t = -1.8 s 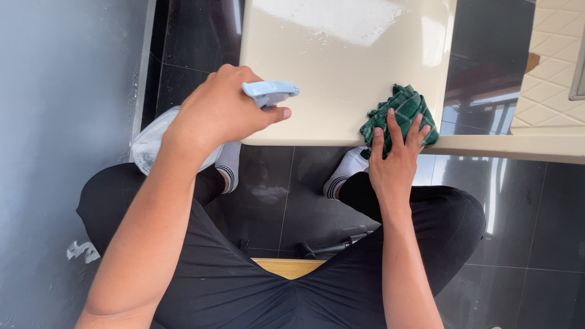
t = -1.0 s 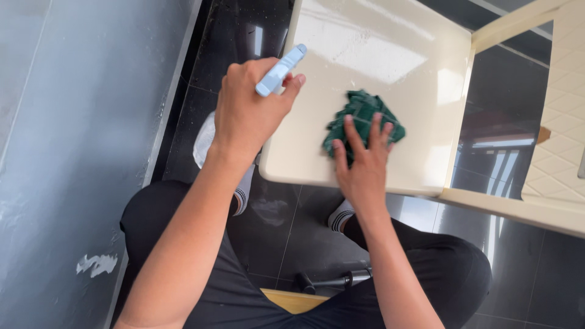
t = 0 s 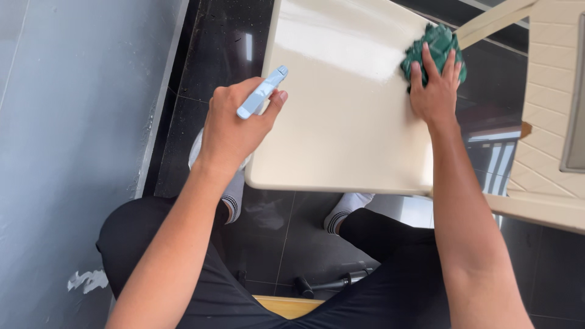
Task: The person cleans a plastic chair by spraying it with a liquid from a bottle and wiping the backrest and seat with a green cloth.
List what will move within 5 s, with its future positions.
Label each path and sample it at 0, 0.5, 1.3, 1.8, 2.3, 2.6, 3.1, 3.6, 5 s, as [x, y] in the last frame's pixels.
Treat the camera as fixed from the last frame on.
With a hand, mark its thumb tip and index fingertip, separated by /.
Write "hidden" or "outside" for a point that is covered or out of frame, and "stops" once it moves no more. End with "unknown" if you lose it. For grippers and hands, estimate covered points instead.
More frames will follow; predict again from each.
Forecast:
clear spray bottle with light blue trigger: [236, 122] [236, 124] [241, 128] [227, 126] [251, 154] [262, 160] [272, 158] [258, 148] [211, 165]
green checked cloth: [434, 57] [406, 112] [343, 154] [357, 87] [367, 163] [412, 154] [414, 135] [429, 50] [343, 160]
left hand: [283, 94]/[276, 99] [284, 94]/[276, 102] [289, 97]/[277, 102] [275, 96]/[262, 103] [309, 129]/[288, 135] [323, 141]/[297, 153] [335, 134]/[310, 146] [315, 116]/[300, 126] [281, 155]/[245, 136]
right hand: [410, 66]/[422, 45] [384, 123]/[392, 101] [328, 177]/[329, 151] [333, 106]/[341, 80] [347, 180]/[351, 157] [385, 164]/[400, 142] [385, 143]/[401, 121] [408, 54]/[422, 34] [313, 183]/[327, 155]

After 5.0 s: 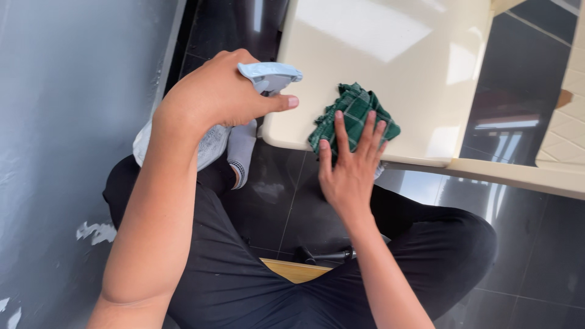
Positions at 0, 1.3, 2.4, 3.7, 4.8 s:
clear spray bottle with light blue trigger: [219, 113] [275, 85] [248, 39] [324, 74] [305, 121]
green checked cloth: [355, 120] [332, 101] [320, 26] [420, 91] [425, 84]
left hand: [293, 104]/[255, 86] [337, 51]/[311, 40] outside [382, 40]/[366, 43] [336, 111]/[339, 76]
right hand: [323, 144]/[338, 115] [297, 123]/[310, 91] [284, 67]/[286, 36] [392, 102]/[407, 80] [397, 95]/[414, 75]

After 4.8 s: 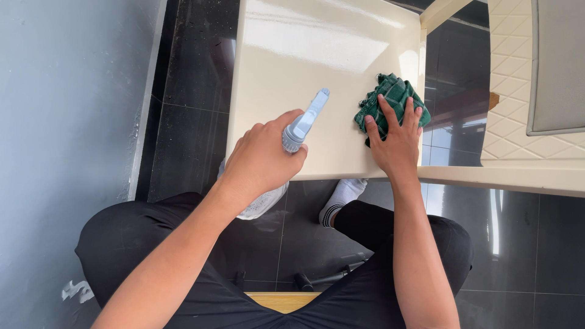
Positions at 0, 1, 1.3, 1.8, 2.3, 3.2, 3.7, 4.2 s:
clear spray bottle with light blue trigger: [274, 161] [298, 187] [306, 192] [308, 193] [307, 187] [279, 163] [270, 152] [237, 136]
green checked cloth: [391, 106] [457, 101] [457, 97] [457, 96] [457, 98] [377, 109] [347, 118] [338, 69]
left hand: [302, 149]/[301, 115] [323, 183]/[337, 160] [328, 189]/[345, 167] [329, 189]/[348, 170] [330, 175]/[337, 159] [309, 146]/[310, 122] [296, 133]/[297, 105] [266, 114]/[262, 94]
right hand: [366, 119]/[380, 98] [473, 99]/[481, 81] [477, 96]/[481, 77] [473, 94]/[479, 76] [471, 96]/[476, 78] [354, 123]/[363, 97] [327, 137]/[334, 109] [314, 86]/[326, 57]

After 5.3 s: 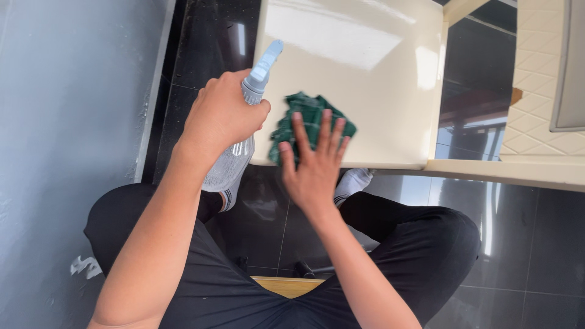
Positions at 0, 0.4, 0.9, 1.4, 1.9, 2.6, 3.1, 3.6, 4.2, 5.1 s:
clear spray bottle with light blue trigger: [239, 123] [223, 110] [238, 109] [241, 113] [254, 116] [272, 115] [271, 110] [255, 108] [243, 116] [225, 114]
green checked cloth: [311, 126] [283, 92] [355, 57] [405, 102] [332, 136] [403, 48] [417, 14] [352, 82] [280, 133] [332, 132]
left hand: [259, 104]/[260, 98] [245, 85]/[243, 82] [256, 89]/[258, 87] [259, 96]/[262, 91] [275, 98]/[276, 91] [304, 98]/[305, 78] [300, 94]/[300, 73] [283, 89]/[282, 67] [271, 98]/[271, 81] [251, 94]/[251, 79]
right hand: [284, 145]/[296, 115] [255, 114]/[261, 81] [332, 69]/[344, 44] [385, 107]/[404, 88] [305, 150]/[320, 122] [380, 51]/[399, 31] [397, 18]/outside [328, 100]/[340, 69] [243, 159]/[244, 129] [309, 148]/[321, 120]

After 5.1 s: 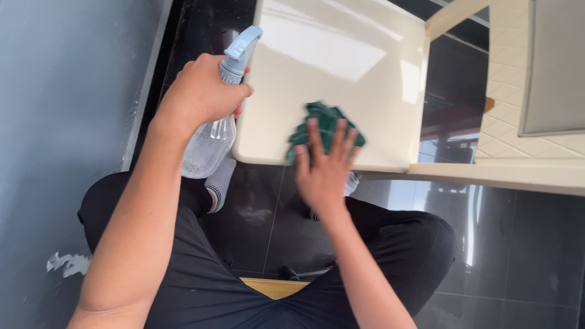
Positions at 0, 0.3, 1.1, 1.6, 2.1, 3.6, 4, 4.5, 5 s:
clear spray bottle with light blue trigger: [219, 110] [213, 96] [223, 72] [219, 82] [220, 97] [216, 85] [228, 93] [245, 109] [253, 110]
green checked cloth: [324, 133] [283, 80] outside [406, 32] [377, 96] outside [276, 107] [379, 129] [399, 110]
left hand: [245, 91]/[246, 77] [244, 77]/[243, 68] [246, 50]/[243, 35] [244, 63]/[242, 45] [251, 80]/[249, 61] [229, 61]/[230, 42] [246, 75]/[248, 61] [265, 95]/[266, 84] [281, 97]/[281, 82]
right hand: [301, 147]/[314, 120] [256, 102]/[262, 69] outside [385, 39]/[402, 18] [353, 108]/[368, 83] outside [249, 129]/[253, 96] [356, 135]/[373, 113] [381, 115]/[401, 97]

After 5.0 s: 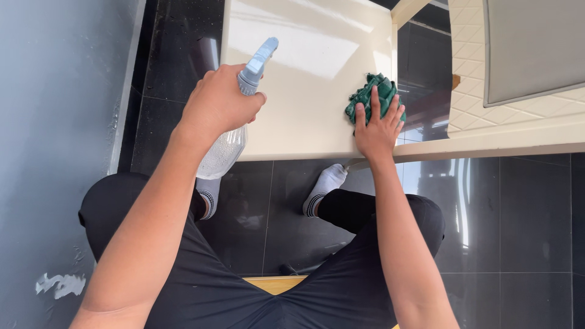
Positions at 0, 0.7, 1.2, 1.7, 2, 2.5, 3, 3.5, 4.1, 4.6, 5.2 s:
clear spray bottle with light blue trigger: [234, 113] [242, 128] [244, 119] [230, 112] [235, 121] [250, 130] [243, 125] [212, 113] [200, 118] [191, 108] [218, 93]
green checked cloth: [375, 102] [357, 83] [371, 21] [374, 14] [373, 30] [370, 97] [294, 122] [292, 87] [377, 89] [301, 52] [289, 77]
left hand: [259, 99]/[258, 85] [273, 112]/[269, 97] [278, 97]/[273, 85] [264, 89]/[258, 75] [271, 101]/[270, 88] [287, 112]/[288, 103] [285, 106]/[282, 97] [251, 90]/[247, 81] [233, 94]/[227, 87] [215, 80]/[208, 77] [248, 69]/[243, 55]
right hand: [358, 109]/[375, 90] [335, 94]/[346, 71] [350, 21]/[362, 3] [356, 9]/outside [355, 38]/[368, 15] [352, 107]/[365, 83] [268, 145]/[275, 115] [275, 107]/[281, 78] [367, 92]/[383, 76] [280, 65]/[295, 40] [272, 97]/[278, 68]

